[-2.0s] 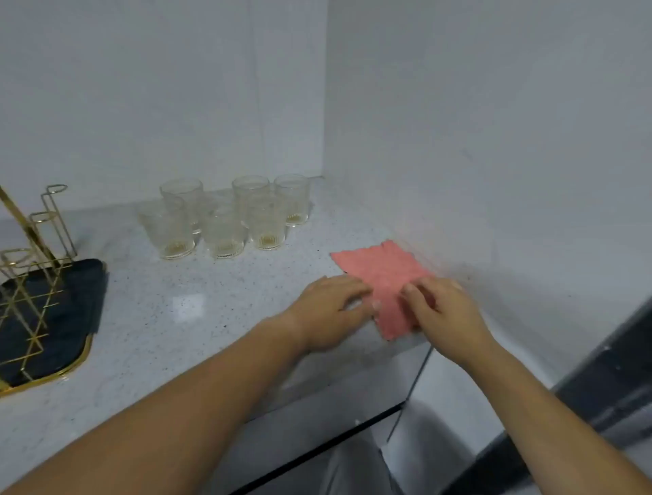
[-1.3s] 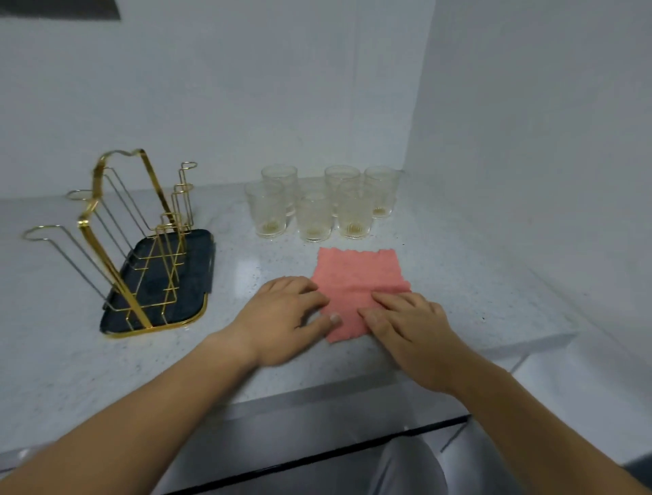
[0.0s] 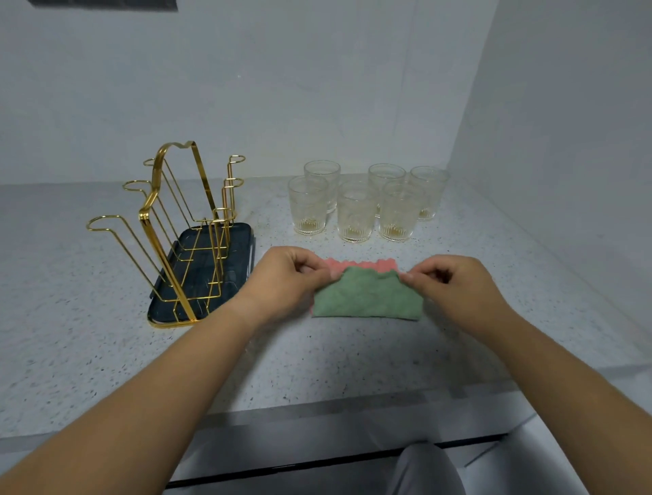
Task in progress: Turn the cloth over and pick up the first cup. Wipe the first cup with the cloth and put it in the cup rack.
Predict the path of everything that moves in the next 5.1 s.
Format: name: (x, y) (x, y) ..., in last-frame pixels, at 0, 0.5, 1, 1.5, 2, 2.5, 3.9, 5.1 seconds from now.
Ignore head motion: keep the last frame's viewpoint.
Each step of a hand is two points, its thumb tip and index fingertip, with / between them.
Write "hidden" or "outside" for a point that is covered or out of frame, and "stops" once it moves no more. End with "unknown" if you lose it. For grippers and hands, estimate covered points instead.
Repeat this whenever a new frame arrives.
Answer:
pink and green cloth: (367, 292) (360, 284) (361, 287) (402, 273) (447, 221) (428, 223) (348, 242) (362, 235)
clear patterned glass cup: (398, 213) (398, 213) (398, 213) (398, 213) (401, 209) (400, 210) (334, 234) (346, 244)
left hand: (339, 274)/(331, 281) (343, 265)/(318, 255) (345, 269)/(328, 269) (382, 240)/(375, 239) (410, 205)/(385, 202) (415, 210)/(386, 197) (336, 218)/(337, 219) (322, 217)/(363, 220)
right hand: (401, 277)/(404, 283) (373, 255)/(380, 259) (363, 273)/(384, 268) (405, 253)/(388, 263) (470, 199)/(456, 198) (443, 201)/(423, 203) (342, 242)/(359, 201) (352, 237)/(370, 196)

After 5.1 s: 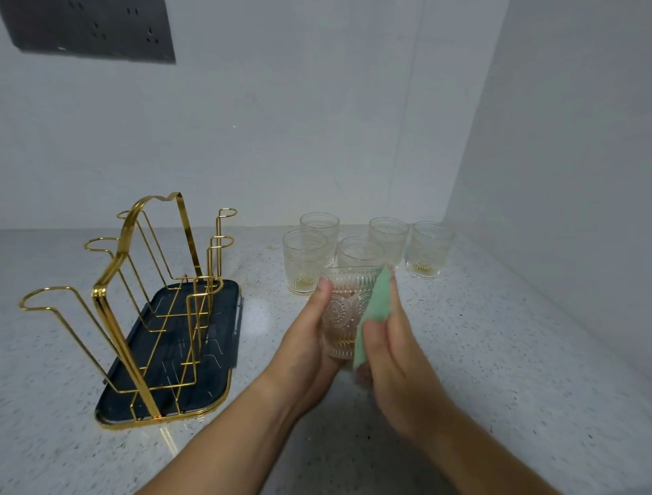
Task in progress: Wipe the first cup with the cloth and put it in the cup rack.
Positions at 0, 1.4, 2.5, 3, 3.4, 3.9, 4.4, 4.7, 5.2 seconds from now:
pink and green cloth: (375, 309) (358, 302) (369, 288) (392, 271) (385, 271) (387, 324) (380, 349) (367, 349) (385, 340)
clear patterned glass cup: (349, 310) (335, 311) (344, 306) (358, 309) (357, 309) (366, 317) (372, 332) (369, 334) (375, 329)
left hand: (324, 283)/(371, 287) (317, 273)/(358, 281) (327, 282)/(372, 287) (366, 297)/(375, 293) (361, 296)/(375, 292) (359, 294)/(369, 301) (365, 307)/(366, 320) (365, 301)/(371, 318) (363, 301)/(368, 313)
right hand: (363, 313)/(381, 261) (349, 302)/(356, 263) (368, 275)/(378, 234) (399, 249)/(374, 265) (382, 239)/(386, 254) (377, 367)/(378, 350) (374, 406)/(355, 372) (350, 366)/(346, 363) (366, 311)/(365, 318)

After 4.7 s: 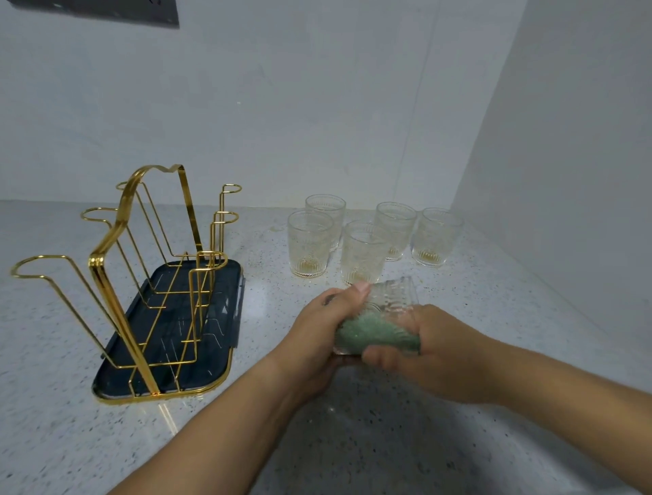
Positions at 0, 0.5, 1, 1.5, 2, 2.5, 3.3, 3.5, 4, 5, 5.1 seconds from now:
pink and green cloth: (375, 333) (394, 324) (378, 325) (373, 342) (372, 338) (387, 326) (379, 338) (390, 312) (401, 322) (388, 321) (396, 316)
clear patterned glass cup: (377, 317) (384, 312) (374, 307) (374, 322) (376, 322) (385, 321) (383, 322) (371, 303) stops
left hand: (375, 283)/(378, 302) (373, 284)/(376, 297) (342, 265)/(394, 308) (353, 277)/(377, 322) (357, 280)/(373, 327) (367, 289)/(372, 303) (369, 278)/(375, 320) (352, 267)/(367, 299) (351, 268)/(360, 285) (349, 268)/(362, 302) (364, 275)/(356, 284)
right hand: (357, 349)/(352, 346) (377, 293)/(373, 302) (363, 335)/(375, 349) (368, 366)/(357, 359) (367, 365)/(355, 358) (371, 342)/(365, 347) (372, 370)/(352, 357) (373, 328)/(375, 333) (398, 311)/(402, 332) (391, 300)/(385, 326) (402, 280)/(386, 313)

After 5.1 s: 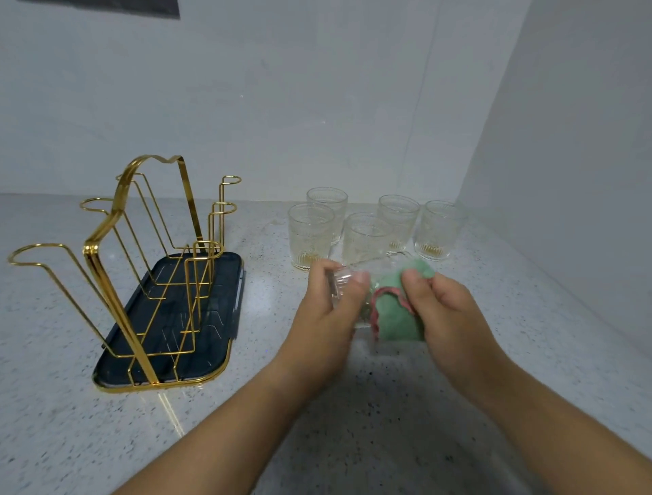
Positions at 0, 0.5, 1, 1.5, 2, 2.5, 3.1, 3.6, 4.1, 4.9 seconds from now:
pink and green cloth: (394, 308) (382, 312) (405, 297) (412, 291) (405, 300) (388, 312) (436, 235) (378, 327) (367, 327) (388, 324)
clear patterned glass cup: (369, 292) (366, 294) (373, 291) (377, 290) (369, 285) (367, 294) (366, 275) (361, 265) (347, 277) (351, 312)
left hand: (362, 267)/(355, 276) (336, 256)/(374, 290) (377, 274)/(362, 269) (394, 313)/(362, 266) (374, 280)/(358, 281) (347, 252)/(379, 288) (373, 290)/(373, 274) (397, 296)/(374, 261) (409, 311)/(358, 264) (399, 315)/(383, 296)
right hand: (401, 272)/(384, 305) (381, 304)/(393, 327) (410, 267)/(407, 309) (401, 243)/(390, 284) (399, 261)/(398, 301) (383, 289)/(385, 318) (467, 209)/(432, 238) (409, 305)/(369, 291) (395, 317)/(345, 300) (397, 308)/(360, 303)

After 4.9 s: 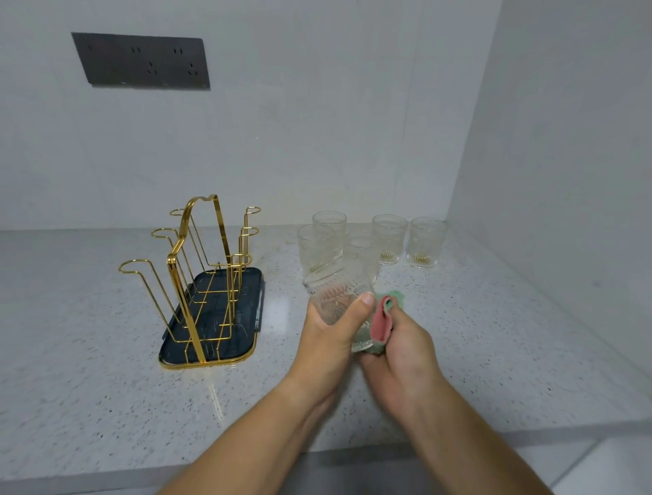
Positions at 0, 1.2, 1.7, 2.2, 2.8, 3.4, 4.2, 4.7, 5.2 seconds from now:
pink and green cloth: (383, 320) (407, 329) (417, 329) stops
clear patterned glass cup: (343, 301) (347, 312) (339, 267) (242, 179) (144, 154) (177, 211) (182, 233) stops
left hand: (375, 299)/(368, 290) (366, 302)/(352, 291) (353, 273)/(338, 246) (211, 140)/(224, 141) (136, 142)/(157, 138) (169, 214)/(178, 196) (178, 247)/(183, 222) (177, 239)/(182, 218) (174, 239)/(176, 214)
right hand: (378, 298)/(351, 296) (412, 323)/(401, 319) (375, 262)/(329, 260) (260, 149)/(270, 151) (139, 118)/(162, 130) (161, 192)/(182, 182) (171, 221)/(183, 210) (164, 209)/(184, 210) (167, 175)/(185, 181)

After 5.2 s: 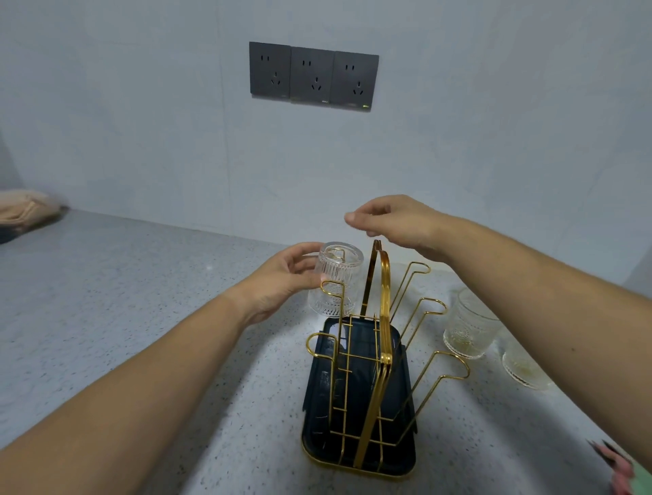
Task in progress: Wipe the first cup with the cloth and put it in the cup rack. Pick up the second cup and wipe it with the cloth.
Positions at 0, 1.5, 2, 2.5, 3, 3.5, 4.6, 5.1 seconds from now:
pink and green cloth: (627, 470) (627, 470) (627, 470) outside (602, 453) (548, 406) (558, 399) (537, 420)
clear patterned glass cup: hidden (583, 360) (639, 386) (610, 426) (598, 428) (586, 419) (582, 431) (571, 418)
left hand: (326, 286)/(325, 252) (560, 374)/(531, 336) (596, 383)/(562, 339) (580, 407)/(577, 389) (575, 408)/(562, 388) (568, 387)/(560, 376) (552, 377)/(549, 378) (568, 382)/(525, 369)
right hand: (343, 216)/(349, 220) (571, 362)/(564, 334) (623, 362)/(603, 347) outside/(641, 449) outside/(643, 487) (622, 416)/(594, 368) (608, 424)/(640, 371) (596, 469)/(639, 414)

